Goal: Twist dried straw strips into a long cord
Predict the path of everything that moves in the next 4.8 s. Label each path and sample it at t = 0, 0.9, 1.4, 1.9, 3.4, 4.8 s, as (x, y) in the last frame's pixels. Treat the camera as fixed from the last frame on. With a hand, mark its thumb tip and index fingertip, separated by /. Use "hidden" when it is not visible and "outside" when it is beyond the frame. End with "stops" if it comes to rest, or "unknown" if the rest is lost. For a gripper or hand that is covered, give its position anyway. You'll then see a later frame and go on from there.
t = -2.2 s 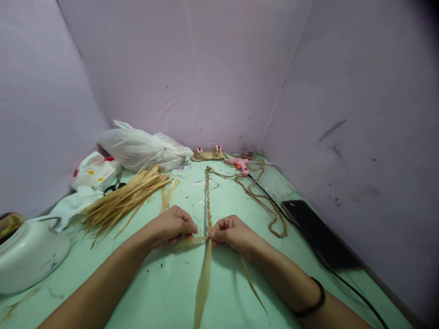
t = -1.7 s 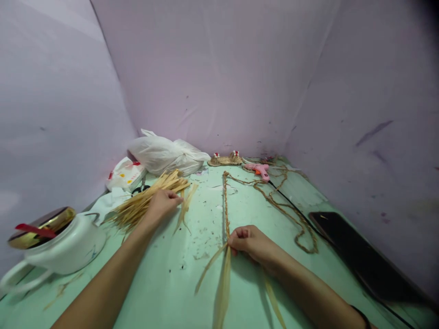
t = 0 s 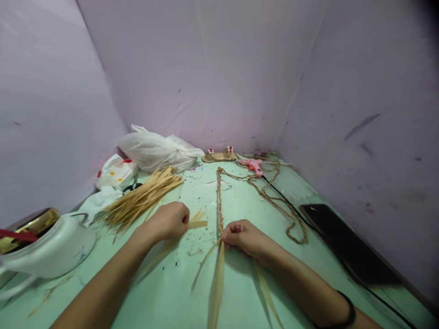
wide dried straw strip: (171, 242) (188, 270) (199, 278) (194, 276) (201, 261) hidden
thin dried straw strip: (185, 227) (194, 258) hidden hidden hidden hidden
left hand: (183, 224)/(186, 227) (208, 230)/(206, 231) (218, 233)/(216, 235) (206, 215)/(203, 217) (216, 234)/(202, 248) (229, 237)/(213, 240)
right hand: (223, 239)/(226, 245) (221, 234)/(225, 237) (220, 235)/(224, 242) (221, 236)/(222, 240) stops

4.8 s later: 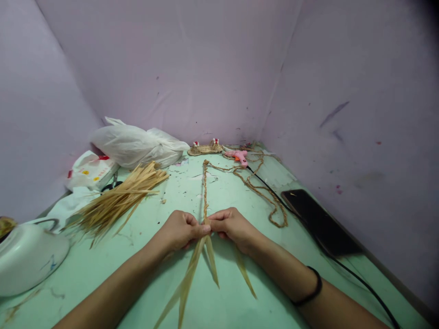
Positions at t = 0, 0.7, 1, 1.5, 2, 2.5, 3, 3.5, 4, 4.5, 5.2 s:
left hand: (214, 229)/(198, 234) (214, 227)/(205, 231) (212, 231)/(208, 228) (212, 230)/(202, 223) (213, 221)/(204, 224) (210, 226)/(204, 228) (209, 229)/(204, 232) (204, 233)/(200, 238) (205, 234)/(204, 240) (206, 235)/(207, 239) (199, 233)/(195, 245)
right hand: (206, 227)/(205, 231) (204, 228)/(208, 235) (203, 226)/(206, 235) (205, 226)/(210, 233) (208, 224)/(212, 230) (208, 231)/(209, 230) (210, 235)/(209, 232) (209, 233)/(214, 239) (209, 246)/(206, 253) (211, 246)/(207, 240) (203, 228)/(209, 236)

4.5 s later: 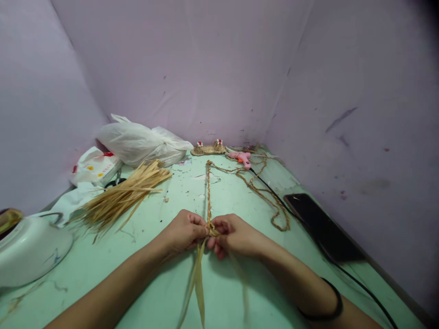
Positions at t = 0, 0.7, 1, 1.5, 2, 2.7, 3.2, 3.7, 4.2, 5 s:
left hand: (209, 235)/(210, 239) (202, 233)/(197, 244) (208, 252)/(209, 255) (207, 236)/(205, 245) (207, 243)/(204, 248) (210, 244)/(206, 247) (198, 243)/(199, 250) (211, 255)/(209, 260) (203, 248)/(208, 237) (205, 246)/(201, 249)
right hand: (213, 246)/(210, 240) (206, 227)/(211, 236) (203, 229)/(207, 235) (204, 232)/(205, 238) (211, 244)/(211, 252) (213, 230)/(213, 235) (208, 240)/(211, 241) (207, 238)/(212, 239) (206, 236)/(212, 238) (215, 241)/(213, 246)

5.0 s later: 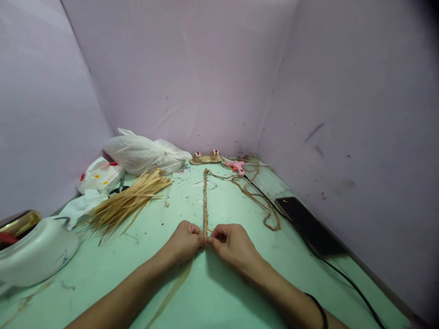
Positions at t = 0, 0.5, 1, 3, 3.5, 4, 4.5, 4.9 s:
left hand: (204, 244)/(200, 247) (209, 242)/(205, 245) (209, 243)/(204, 246) (208, 239)/(204, 242) (223, 236)/(222, 239) (213, 231)/(210, 234) (207, 237)/(201, 245) (206, 250)/(206, 261)
right hand: (212, 240)/(211, 245) (211, 251)/(213, 263) (207, 237)/(212, 240) (208, 214)/(209, 215) unknown

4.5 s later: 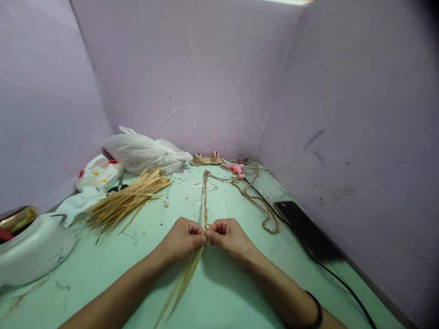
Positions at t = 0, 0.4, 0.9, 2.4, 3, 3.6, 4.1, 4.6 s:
left hand: (207, 239)/(200, 247) (206, 252)/(205, 263) (207, 239)/(204, 245) (202, 244)/(199, 256) (201, 237)/(201, 238) (200, 252)/(197, 255) (205, 246)/(200, 252) (205, 243)/(205, 250)
right hand: (207, 236)/(209, 239) (205, 239)/(205, 240) (198, 240)/(204, 238) (207, 243)/(209, 245) (205, 244)/(206, 244) (210, 249)/(209, 255) (208, 258)/(207, 264) (209, 220)/(212, 234)

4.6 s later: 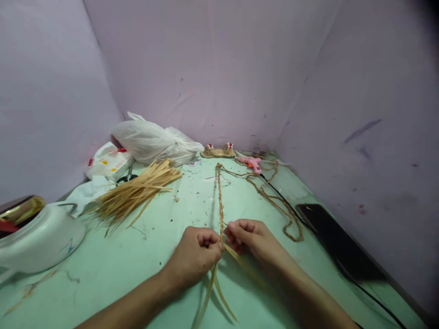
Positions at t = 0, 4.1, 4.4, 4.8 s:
braided straw cord: (221, 206) (213, 194) (221, 203) (220, 208)
left hand: (220, 248)/(219, 256) (214, 236)/(215, 244) (217, 251)/(217, 261) unknown
right hand: (226, 223)/(228, 238) (225, 208)/(214, 237) (238, 216)/(227, 237) (229, 165)/(227, 170)

